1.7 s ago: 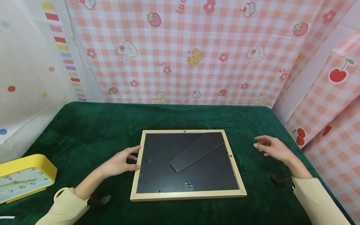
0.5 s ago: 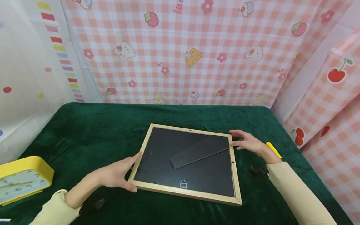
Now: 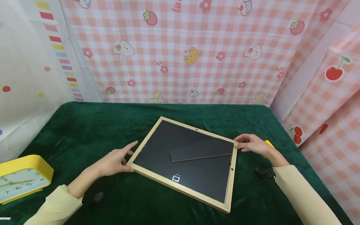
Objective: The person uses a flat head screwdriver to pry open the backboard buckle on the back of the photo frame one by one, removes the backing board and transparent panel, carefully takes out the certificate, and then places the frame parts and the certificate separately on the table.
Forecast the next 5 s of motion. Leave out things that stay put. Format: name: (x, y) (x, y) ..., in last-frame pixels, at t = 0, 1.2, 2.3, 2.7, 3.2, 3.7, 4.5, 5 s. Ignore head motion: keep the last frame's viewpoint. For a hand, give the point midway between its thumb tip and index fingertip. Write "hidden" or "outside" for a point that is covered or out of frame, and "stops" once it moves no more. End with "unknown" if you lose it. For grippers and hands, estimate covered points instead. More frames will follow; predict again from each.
yellow-handled flat head screwdriver: (271, 146) (271, 146) (271, 146) (271, 146) (271, 146) (276, 157) (258, 145) (230, 132)
left hand: (137, 153) (148, 153) (153, 143) (153, 145) (153, 148) (154, 148) unknown
right hand: (231, 141) (219, 152) (219, 163) (221, 159) (253, 141) (261, 141) (253, 128) (237, 115)

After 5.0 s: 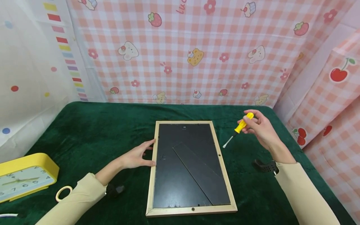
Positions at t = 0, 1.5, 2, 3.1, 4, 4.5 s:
yellow-handled flat head screwdriver: (238, 130) (180, 131) (177, 131) (175, 129) (171, 127) (165, 125)
right hand: (240, 116) (184, 123) (181, 124) (179, 123) (175, 119) (164, 117)

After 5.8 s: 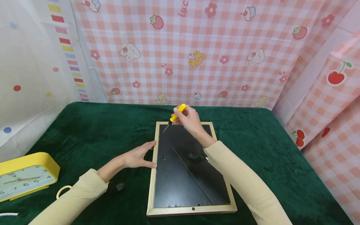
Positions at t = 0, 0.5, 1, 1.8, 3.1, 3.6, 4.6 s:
yellow-handled flat head screwdriver: (173, 119) (186, 143) (195, 168) (198, 176) stops
right hand: (174, 110) (186, 129) (191, 151) (194, 159) stops

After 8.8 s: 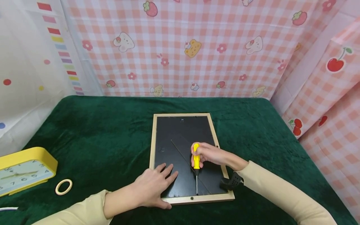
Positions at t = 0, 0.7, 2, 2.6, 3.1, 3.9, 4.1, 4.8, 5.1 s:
right hand: (192, 152) (192, 151) (193, 153) (192, 151) (193, 151) (190, 153) (191, 154) (189, 154) (192, 160)

